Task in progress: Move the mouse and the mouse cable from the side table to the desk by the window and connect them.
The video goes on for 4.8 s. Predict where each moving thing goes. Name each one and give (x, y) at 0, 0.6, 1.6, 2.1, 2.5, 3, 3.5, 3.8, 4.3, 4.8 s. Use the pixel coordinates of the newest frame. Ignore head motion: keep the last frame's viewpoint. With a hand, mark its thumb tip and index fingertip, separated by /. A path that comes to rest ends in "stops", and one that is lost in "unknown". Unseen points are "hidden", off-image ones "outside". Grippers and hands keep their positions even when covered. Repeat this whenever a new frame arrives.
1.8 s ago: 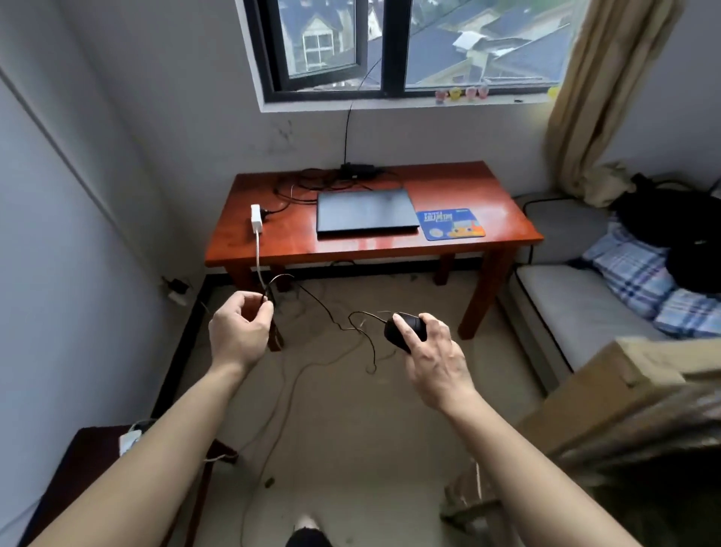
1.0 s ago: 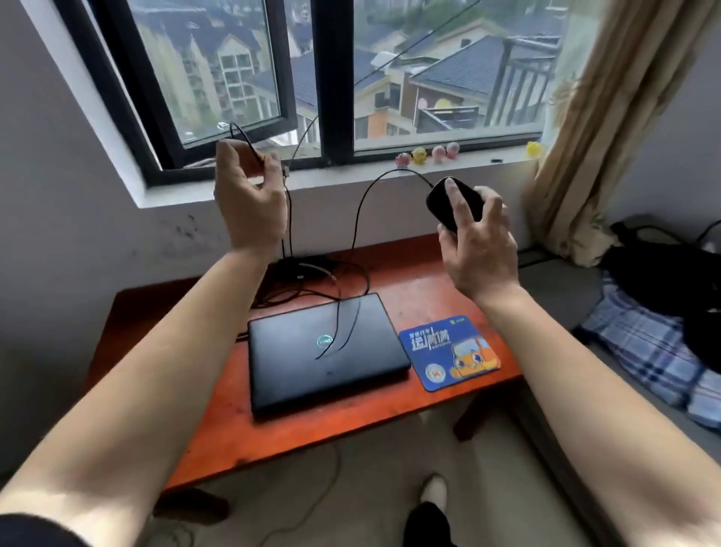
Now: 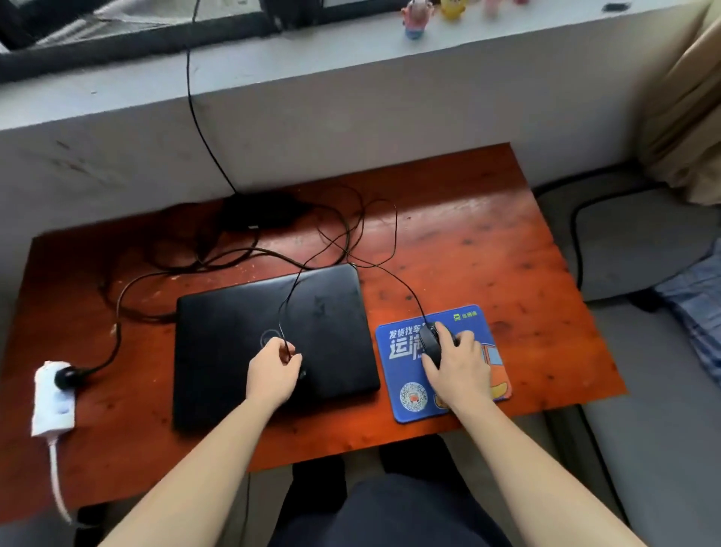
thin black USB mouse cable: (332, 242) (323, 254) (229, 280) (228, 277) (218, 280) (221, 284) (222, 287) (223, 288) (223, 287) (218, 290)
left hand: (297, 357)/(293, 357) (275, 357)/(271, 355) (134, 347)/(125, 349) (146, 345)/(134, 351) (139, 349)/(137, 345) (159, 359)/(157, 348) (166, 364)/(170, 353) (166, 365)/(169, 349) (168, 364)/(171, 355) (161, 358)/(164, 354)
right hand: (423, 356)/(442, 325) (412, 361)/(444, 325) (240, 373)/(248, 336) (193, 346)/(196, 314) (202, 348)/(201, 315) stops

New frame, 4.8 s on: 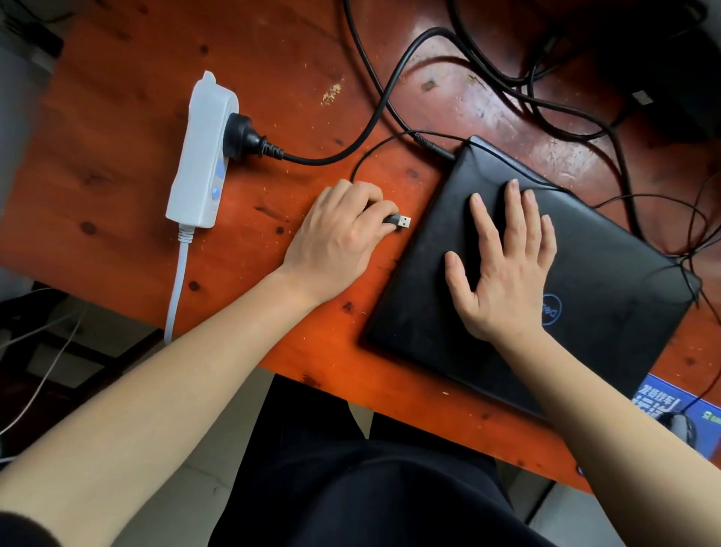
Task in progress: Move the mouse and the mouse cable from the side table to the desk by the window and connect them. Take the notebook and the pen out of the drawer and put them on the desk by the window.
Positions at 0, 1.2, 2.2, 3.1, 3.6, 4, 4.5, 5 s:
thin black USB mouse cable: (541, 185) (555, 178) (585, 207) hidden hidden hidden hidden hidden
left hand: (389, 222)/(385, 210) (394, 230)/(401, 205) (389, 247)/(373, 199) unknown

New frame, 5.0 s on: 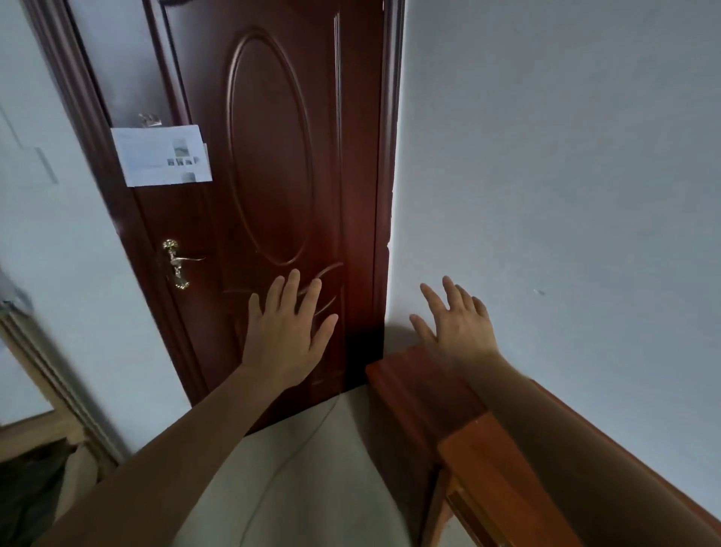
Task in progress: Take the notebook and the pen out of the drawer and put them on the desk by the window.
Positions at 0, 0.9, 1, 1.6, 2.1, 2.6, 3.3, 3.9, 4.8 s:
wooden drawer: hidden hidden hidden hidden (392, 407) (386, 407) (377, 416) (375, 415) (377, 409)
gray ring-bound notebook: hidden hidden hidden hidden hidden hidden (390, 437) (390, 437) (366, 430)
left hand: (330, 317)/(312, 285) (397, 242)/(394, 229) (404, 246)/(403, 234) (388, 338)/(389, 329) (376, 379)/(375, 379) (368, 378)/(363, 389) (357, 405)/(348, 403) (367, 414)/(372, 396) (351, 403)/(348, 416)
right hand: (415, 313)/(426, 283) (440, 263)/(454, 262) (447, 269)/(462, 269) (417, 383)/(419, 398) (397, 444)/(419, 468) (396, 456)/(417, 474) (379, 469)/(387, 480) (379, 469)/(403, 498) (385, 458)/(384, 467)

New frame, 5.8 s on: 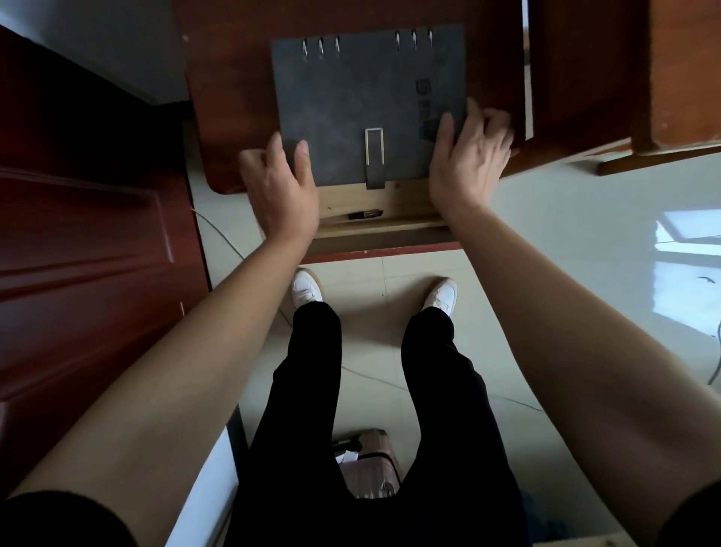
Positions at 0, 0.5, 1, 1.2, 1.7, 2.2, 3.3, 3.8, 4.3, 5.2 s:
wooden drawer: (377, 223) (370, 222) (368, 223) (369, 223) (370, 223) (371, 213) (349, 192) hidden hidden hidden
gray ring-bound notebook: (370, 106) (372, 116) (372, 116) (372, 116) (372, 116) (372, 116) (372, 105) (412, 179) (552, 344) outside
pen with black cap: (351, 215) (351, 215) (334, 222) (340, 230) (455, 218) (483, 236) (469, 191) (542, 240) outside hidden
left hand: (301, 144)/(276, 136) (333, 251)/(309, 237) (336, 254)/(311, 246) (335, 255)/(311, 246) (342, 250)/(294, 264) (280, 208)/(277, 240) (300, 153)/(306, 181) (339, 201)/(266, 145) (527, 283)/(522, 280) unknown
right hand: (450, 118)/(470, 103) (399, 221)/(409, 205) (363, 226)/(357, 211) (358, 227)/(365, 215) (448, 248)/(452, 254) (461, 235)/(451, 232) (434, 155)/(418, 165) (454, 227)/(491, 244) (696, 381)/(667, 410) outside

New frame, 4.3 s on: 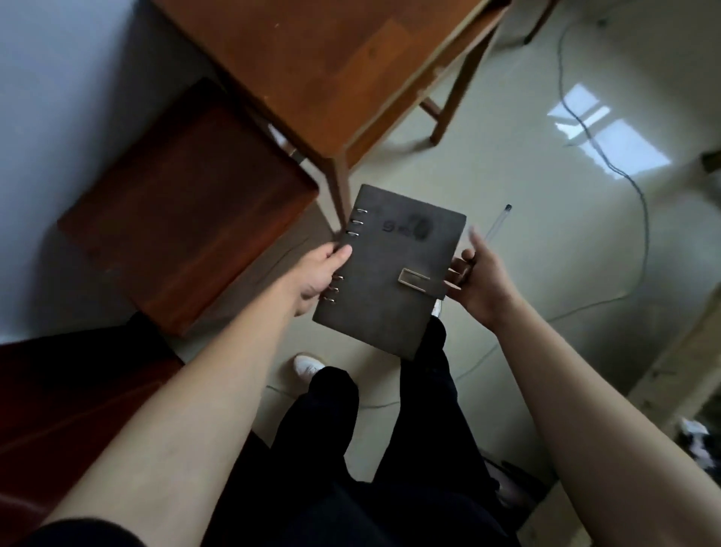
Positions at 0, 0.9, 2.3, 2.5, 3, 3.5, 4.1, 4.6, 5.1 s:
gray ring-bound notebook: (390, 271) outside outside outside outside outside outside outside outside
pen with black cap: (487, 240) outside outside outside outside outside outside outside outside
left hand: (350, 252)/(356, 251) outside outside outside outside outside outside outside outside
right hand: (465, 232)/(462, 257) outside outside outside outside outside outside outside outside

